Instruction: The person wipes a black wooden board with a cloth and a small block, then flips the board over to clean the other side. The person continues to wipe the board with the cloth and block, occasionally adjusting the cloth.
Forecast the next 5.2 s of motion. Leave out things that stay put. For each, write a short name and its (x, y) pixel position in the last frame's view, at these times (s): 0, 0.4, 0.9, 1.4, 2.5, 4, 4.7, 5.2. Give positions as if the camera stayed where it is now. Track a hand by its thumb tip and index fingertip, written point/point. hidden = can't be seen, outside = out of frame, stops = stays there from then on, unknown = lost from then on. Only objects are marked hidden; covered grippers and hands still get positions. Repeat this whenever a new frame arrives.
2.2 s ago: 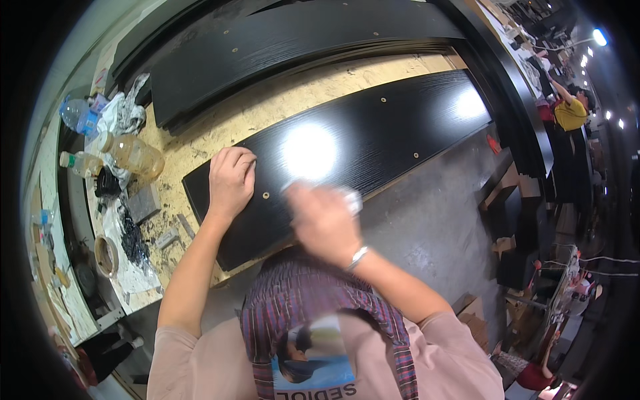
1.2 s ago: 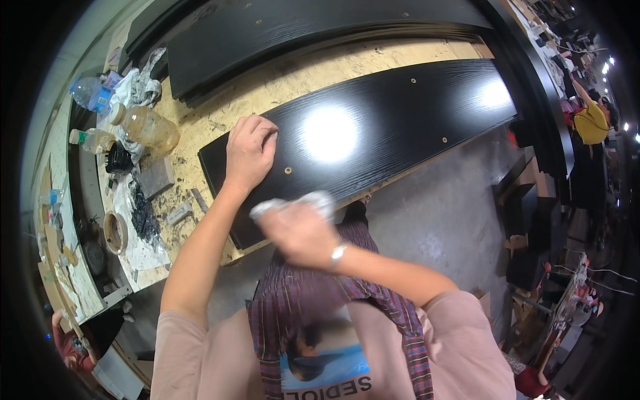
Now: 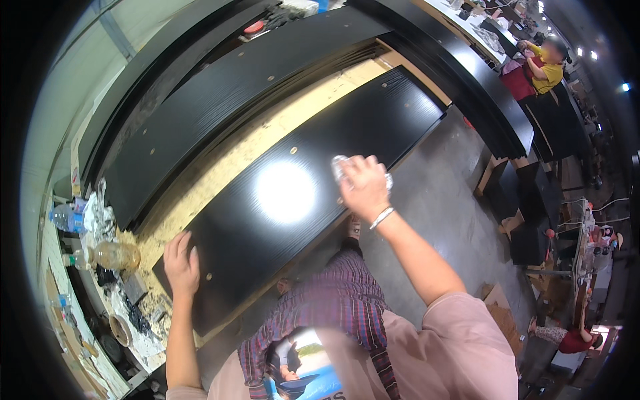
stained white cloth: (358, 172) (458, 124) (348, 154) (362, 131) (218, 226) (182, 226) (260, 169) (311, 141)
left hand: (192, 250)/(188, 233) (180, 262)/(177, 246) (366, 154)/(358, 122) (366, 135)/(355, 112) (226, 215)/(215, 203) (180, 218)/(174, 207) (267, 153)/(257, 140) (327, 134)/(317, 132)
right hand: (347, 181)/(342, 164) (454, 113)/(454, 108) (386, 152)/(379, 136) (383, 186)/(362, 170) (383, 185)/(359, 172) (388, 188)/(362, 177) (376, 193)/(357, 181) (374, 196)/(354, 186)

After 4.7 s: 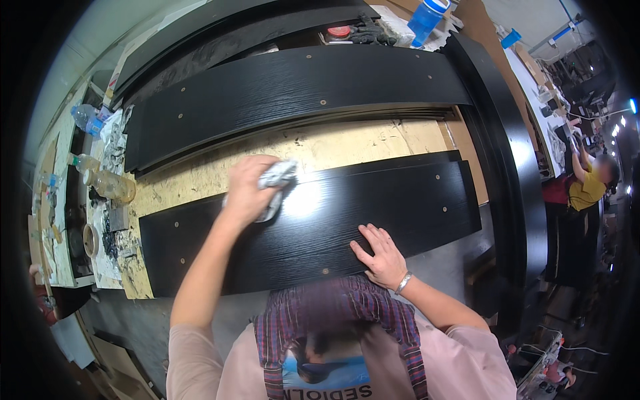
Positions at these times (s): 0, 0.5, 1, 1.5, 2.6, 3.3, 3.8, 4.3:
stained white cloth: (272, 185) (335, 177) (244, 168) (228, 160) stops
small gray block: (127, 251) (127, 251) (127, 251) hidden (249, 215) (386, 165) (379, 162) (345, 170)
left hand: (282, 180)/(279, 163) (351, 183)/(344, 175) (249, 188)/(238, 159) (182, 246)/(181, 241) (243, 218)/(256, 200) (246, 168)/(240, 149) (248, 172)/(243, 157) (250, 170)/(245, 156)
right hand: (365, 261)/(353, 244) (363, 263)/(349, 246) (364, 261)/(349, 241) (376, 254)/(360, 234) (293, 202)/(278, 216) (385, 178)/(393, 168) (382, 170)/(388, 161) (359, 176)/(363, 165)

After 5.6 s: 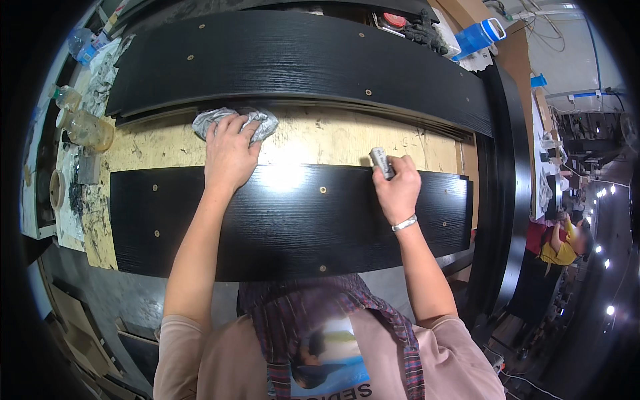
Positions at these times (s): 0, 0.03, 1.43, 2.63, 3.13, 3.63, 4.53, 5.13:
black wooden board: (305, 220) (305, 220) (305, 220) (305, 220) (305, 220) (305, 220) (280, 187) (268, 181)
stained white cloth: (235, 123) (235, 123) (229, 121) (387, 152) (396, 179) (291, 198) (166, 315) (236, 269)
small gray block: (381, 163) (384, 161) (94, 219) stops
left hand: (256, 140)/(254, 122) (256, 140)/(254, 122) (185, 202)/(172, 181) (181, 199)/(176, 180) (296, 209)/(275, 156) (313, 200)/(318, 173) (154, 304)/(137, 289) (200, 254)/(202, 254)
right hand: (379, 168)/(386, 160) (382, 166)/(390, 158) (230, 135)/(217, 125) (352, 166)/(354, 160) (383, 205)/(387, 168) (346, 255)/(338, 232) (397, 161)/(419, 169) (407, 162)/(425, 172)

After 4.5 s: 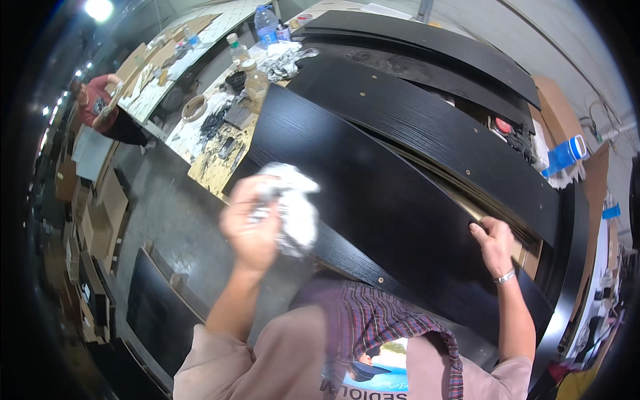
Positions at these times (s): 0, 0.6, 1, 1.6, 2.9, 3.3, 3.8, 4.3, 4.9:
black wooden board: (385, 210) (381, 204) (464, 151) (530, 196) (362, 218) (365, 223) (403, 254) stops
stained white cloth: (287, 205) (327, 239) (398, 223) (473, 296) (259, 217) (373, 228) (386, 256) (284, 201) (376, 215)
left hand: (273, 202)/(276, 182) (307, 216)/(308, 217) (398, 242)/(401, 227) (469, 312)/(479, 310) (251, 228)/(244, 212) (393, 255)/(403, 242) (397, 272)/(403, 261) (272, 206)/(266, 184) (387, 249)/(402, 224)
right hand: (470, 226)/(484, 239) (477, 234)/(488, 246) (556, 219)/(558, 235) (625, 224)/(625, 212) (446, 224)/(449, 228) (436, 227)/(442, 216) (435, 228)/(442, 229) (436, 229)/(443, 225) (466, 258)/(482, 247)

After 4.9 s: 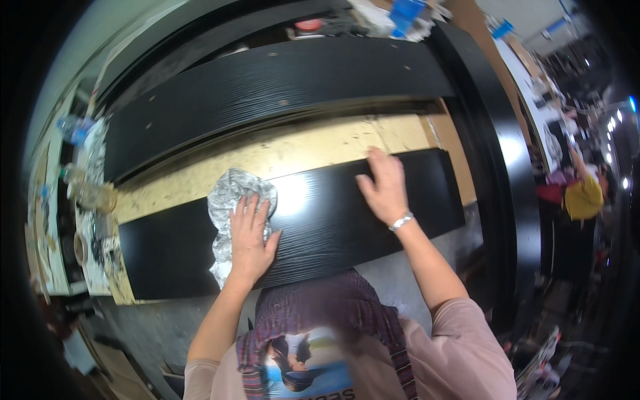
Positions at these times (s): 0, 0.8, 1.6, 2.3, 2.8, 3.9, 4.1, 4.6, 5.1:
stained white cloth: (238, 215) (433, 201) (409, 195) (326, 165) (398, 189) (153, 316) (144, 315) (139, 311) (135, 306)
small gray block: (117, 258) (117, 258) (117, 258) (117, 258) (117, 258) (117, 258) (117, 258) (125, 247) (134, 234)
left hand: (276, 232)/(267, 202) (427, 239)/(442, 227) (402, 232)/(418, 217) (326, 183)/(333, 160) (386, 224)/(408, 205) (146, 307)/(147, 310) (128, 292)/(122, 290) (136, 242)/(137, 232) (153, 244)/(159, 233)
right hand: (362, 178)/(370, 154) (455, 206)/(451, 199) (446, 205)/(438, 198) (443, 198)/(436, 193) (444, 192)/(434, 187) (393, 194)/(393, 186) (220, 221)/(213, 218) (160, 249)/(159, 248) (166, 233)/(164, 232)

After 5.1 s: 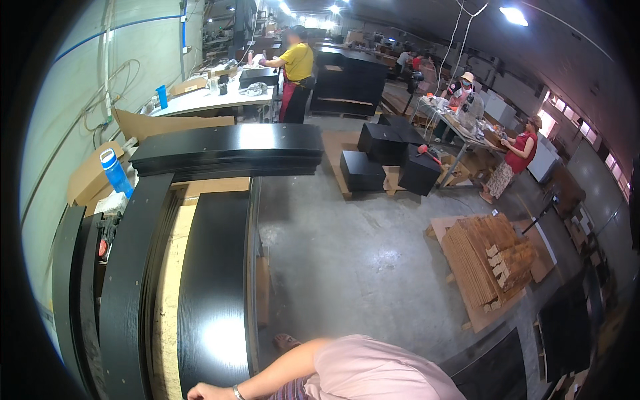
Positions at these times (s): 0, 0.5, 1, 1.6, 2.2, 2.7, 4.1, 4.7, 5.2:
small gray block: outside outside outside outside outside outside outside outside (185, 392)
right hand: outside outside outside outside outside outside outside outside (186, 391)/(184, 385)

